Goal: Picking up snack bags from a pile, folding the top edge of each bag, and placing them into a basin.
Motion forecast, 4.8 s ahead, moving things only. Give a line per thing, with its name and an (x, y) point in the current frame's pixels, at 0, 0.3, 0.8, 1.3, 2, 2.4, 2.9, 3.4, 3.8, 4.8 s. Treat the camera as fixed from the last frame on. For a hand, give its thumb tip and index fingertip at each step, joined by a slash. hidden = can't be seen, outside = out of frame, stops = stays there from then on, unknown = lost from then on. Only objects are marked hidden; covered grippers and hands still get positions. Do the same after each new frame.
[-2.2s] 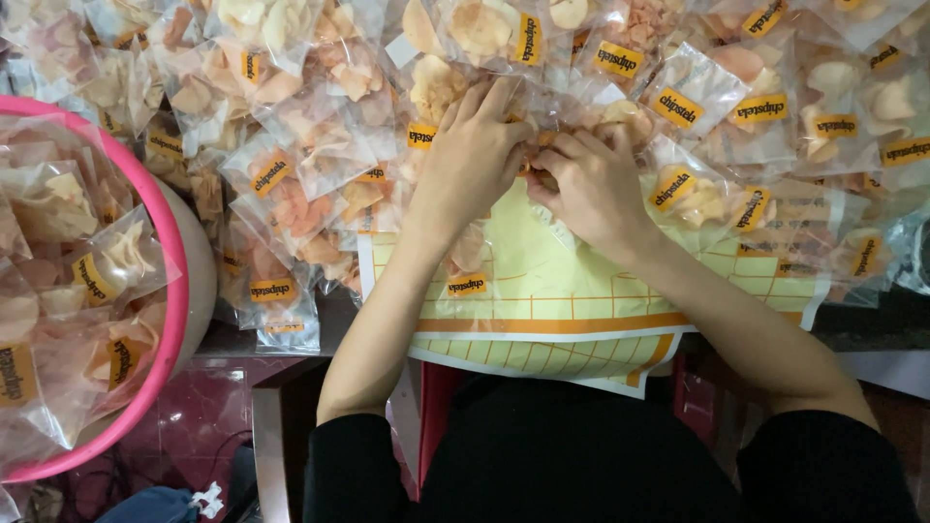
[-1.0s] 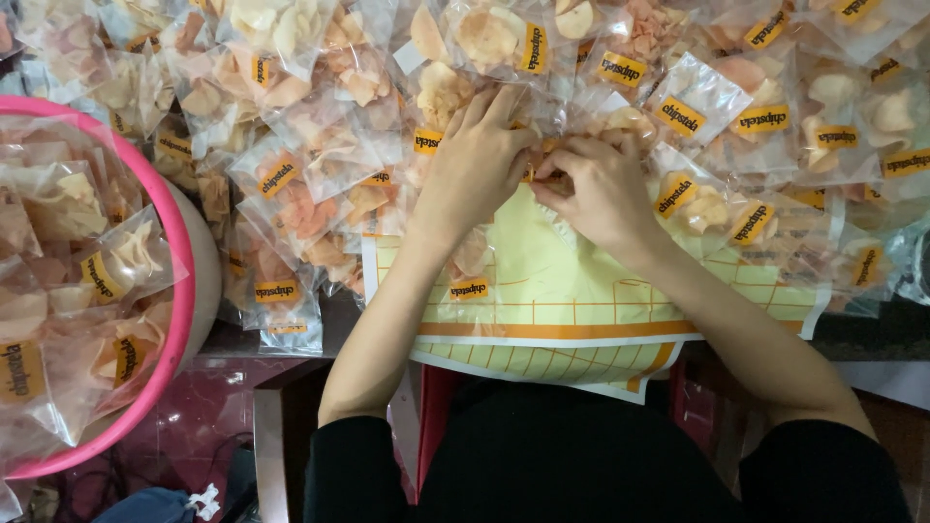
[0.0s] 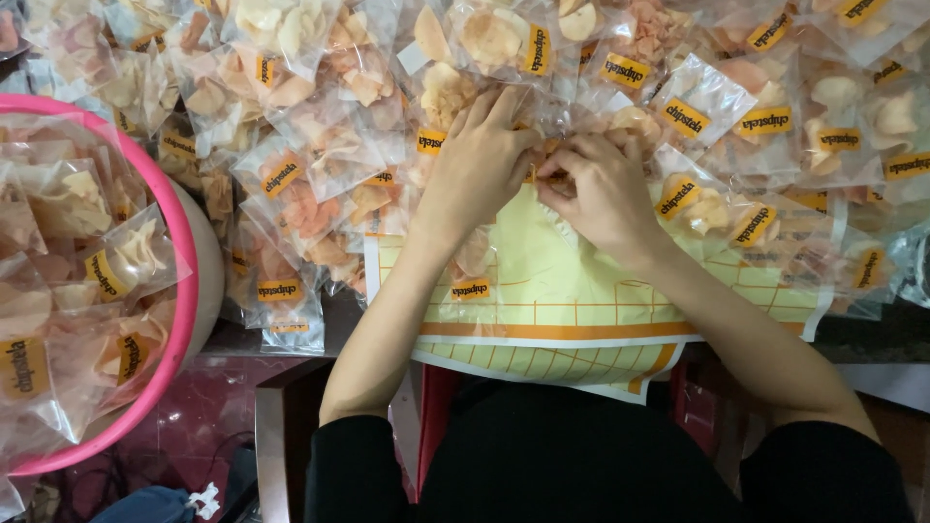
left hand: (533, 147)/(528, 158) (533, 147)/(528, 158) (537, 145)/(527, 153) (536, 148)/(533, 155) (533, 147)/(534, 151) (532, 151)/(527, 152) (532, 141)/(526, 140) stops
right hand: (537, 190)/(546, 175) (537, 180)/(544, 173) (542, 178)/(546, 170) (564, 178)/(540, 181) (547, 176)/(543, 173) (554, 165)/(537, 163) (558, 162)/(540, 164) (570, 162)/(554, 160) (561, 163)/(540, 160) (568, 166)/(547, 161)

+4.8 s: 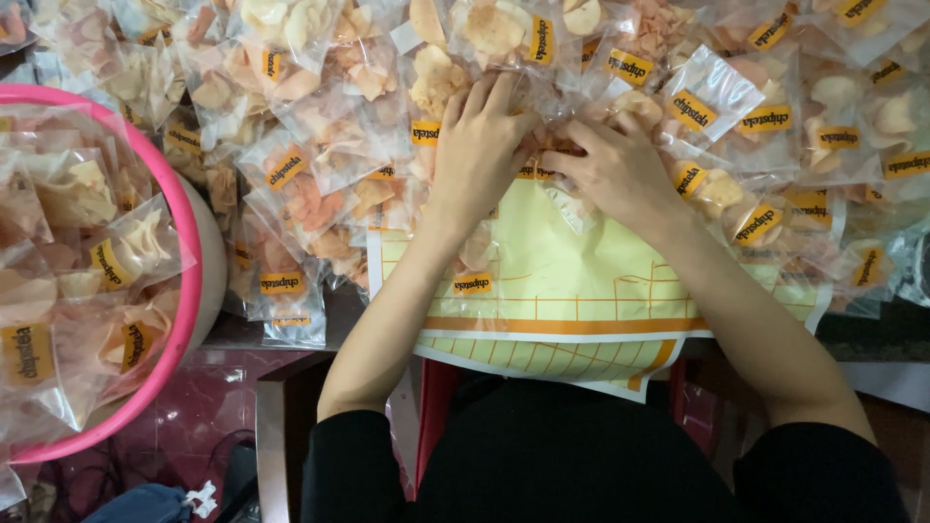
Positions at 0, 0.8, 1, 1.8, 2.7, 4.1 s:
yellow chipstela sticker: (538, 173) (541, 173) (544, 173) (540, 172) (591, 175) hidden
clear bag of chips with yellow label: (542, 142) (543, 141) (544, 141) (542, 140) (552, 138) (473, 129)
left hand: (523, 138)/(523, 137) (532, 135)/(529, 142) (528, 137)/(529, 140) (528, 141)/(527, 139) (543, 130)/(579, 71) (494, 190)/(514, 141)
right hand: (569, 163)/(549, 159) (550, 164)/(539, 163) (558, 163)/(545, 161) (546, 163)/(544, 154) (603, 161)/(619, 181) (586, 174)/(591, 145)

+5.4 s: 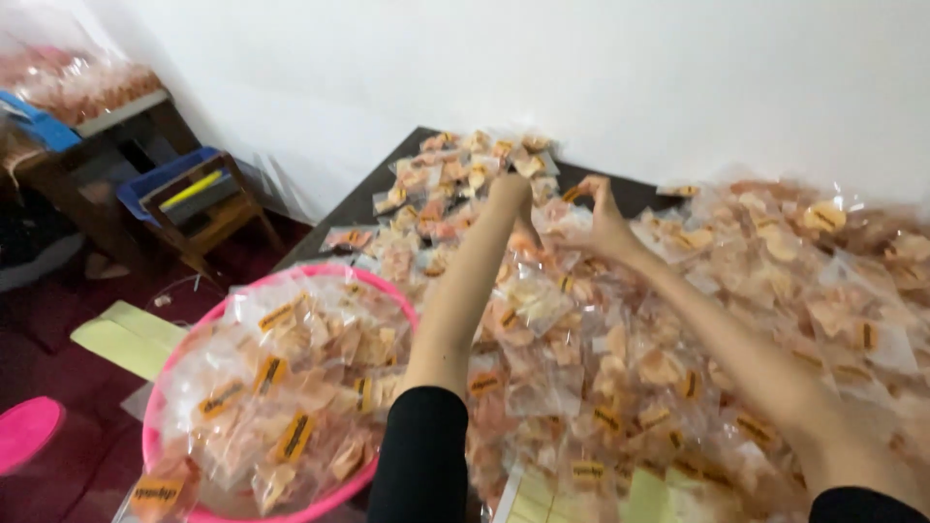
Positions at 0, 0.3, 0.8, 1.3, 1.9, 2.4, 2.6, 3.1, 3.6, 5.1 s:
yellow chipstela sticker: (574, 192) (558, 204) (554, 209) (569, 205) (675, 241) (745, 358) (765, 387) outside outside (717, 491)
clear bag of chips: hidden hidden (530, 227) (539, 230) (619, 259) (652, 305) (658, 346) (678, 499) (671, 521) outside
left hand: (530, 222)/(522, 201) (532, 235)/(526, 204) (522, 250)/(518, 218) (524, 247)/(518, 225) (593, 276)/(584, 258) (580, 287)/(631, 281) unknown
right hand: (552, 241)/(580, 188) (541, 264)/(565, 201) (531, 246)/(552, 201) (553, 216)/(575, 199) (681, 227)/(694, 235) (758, 343)/(768, 355) (776, 378)/(784, 369) (762, 519)/(771, 510) outside/(805, 511) outside/(708, 471)

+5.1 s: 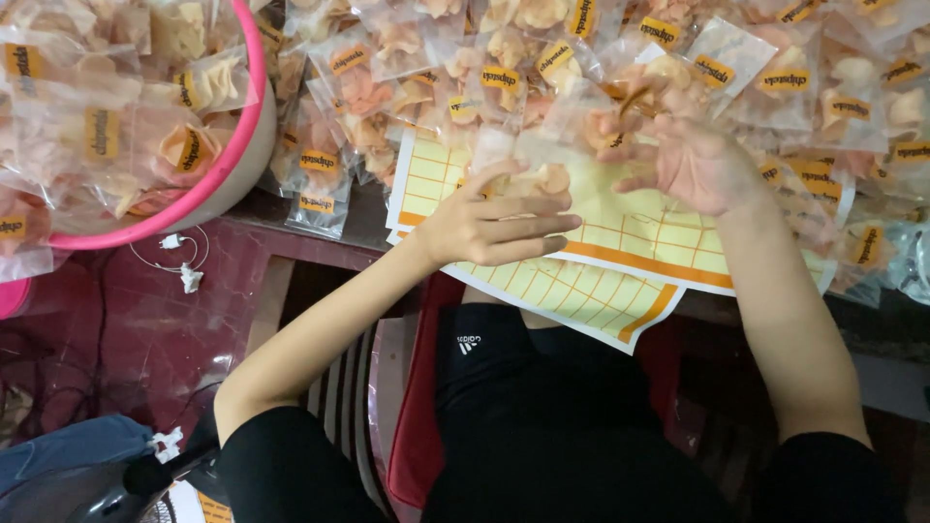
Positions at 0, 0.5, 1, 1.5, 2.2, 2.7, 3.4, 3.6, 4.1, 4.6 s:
yellow chipstela sticker: (635, 99) (651, 80) (701, 65) (697, 65) (687, 64) (690, 57) (682, 122) (669, 123) (670, 109) (637, 123)
clear bag of chips: (545, 171) (585, 161) (607, 150) (611, 127) (584, 126) (601, 102) (638, 107) stops
left hand: (564, 233)/(562, 239) (605, 237)/(603, 234) (622, 177)/(619, 133) (619, 168)/(616, 113) (589, 154)/(592, 105) (610, 127)/(609, 89) (645, 139)/(649, 92) (643, 141)/(641, 94) (649, 142)/(641, 86) (642, 142)/(633, 93)
right hand: (647, 124)/(629, 84) (611, 159)/(664, 66) (628, 140)/(713, 61) (631, 143)/(707, 59) (618, 148)/(705, 57) (620, 139)/(705, 54) (695, 100)/(695, 103) (672, 113)/(679, 113) (672, 103)/(689, 88) (652, 113)/(663, 107)

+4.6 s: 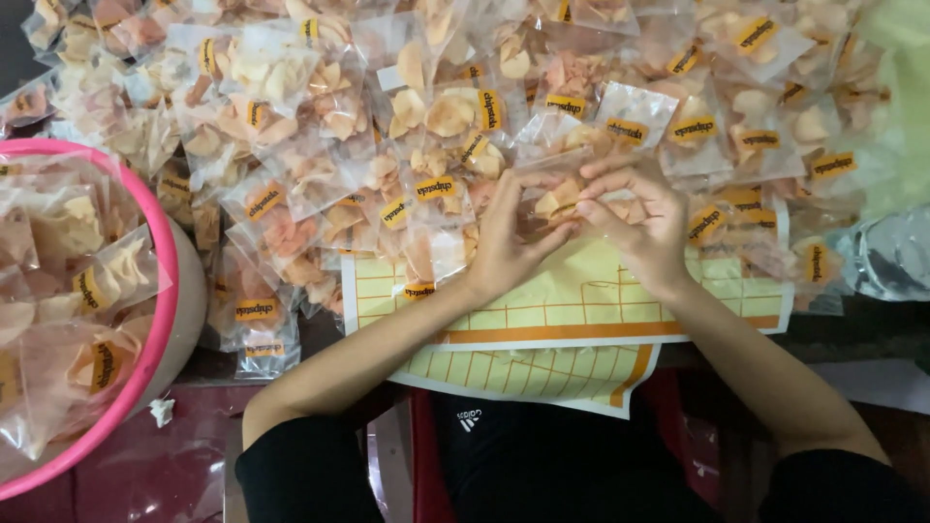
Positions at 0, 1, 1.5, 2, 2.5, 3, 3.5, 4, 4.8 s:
left hand: (577, 221)/(555, 179) (563, 215)/(552, 177) (557, 211)/(556, 183) (551, 211)/(555, 185) (551, 213)/(555, 188) (546, 209)/(550, 183) (550, 212)/(549, 186) (561, 217)/(554, 188) (561, 220)/(557, 192)
right hand: (578, 197)/(587, 188) (563, 202)/(587, 168) (560, 203)/(585, 170) (563, 203)/(590, 165) (587, 195)/(598, 175) (556, 212)/(601, 163) (583, 191)/(606, 154) (581, 198)/(617, 146) (578, 202)/(616, 150)

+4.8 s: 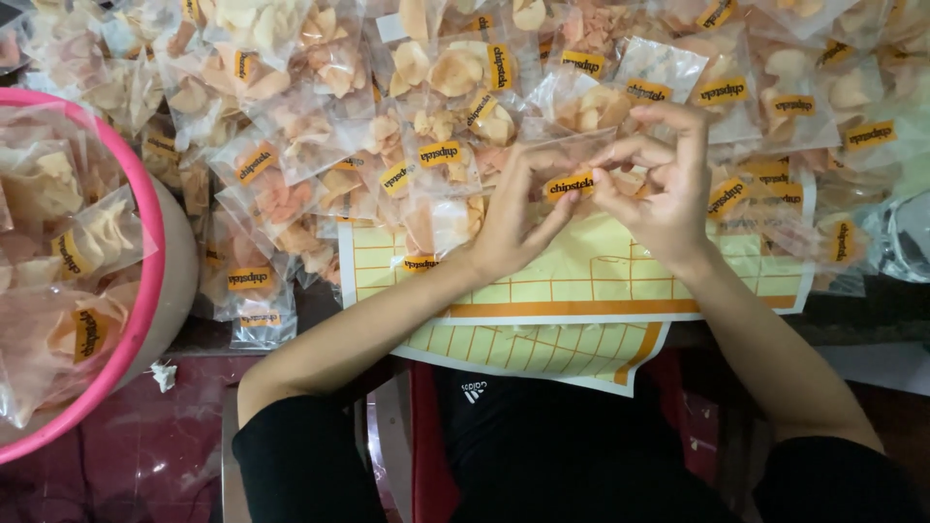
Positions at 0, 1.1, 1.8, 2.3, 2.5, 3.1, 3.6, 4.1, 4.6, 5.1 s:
left hand: (574, 188)/(571, 157) (574, 188)/(566, 155) (571, 189)/(563, 156) (573, 191)/(568, 156) (573, 190)/(568, 155) (572, 188)/(569, 147) (582, 193)/(565, 146) (592, 202)/(567, 152) (591, 207)/(568, 158) (584, 200)/(563, 152)
right hand: (593, 169)/(639, 110) (595, 176)/(632, 116) (586, 191)/(619, 122) (594, 189)/(622, 124) (593, 189)/(619, 124) (595, 189)/(616, 129) (597, 186)/(617, 125) (603, 182)/(616, 124) (588, 180)/(614, 134) (592, 179)/(615, 127)

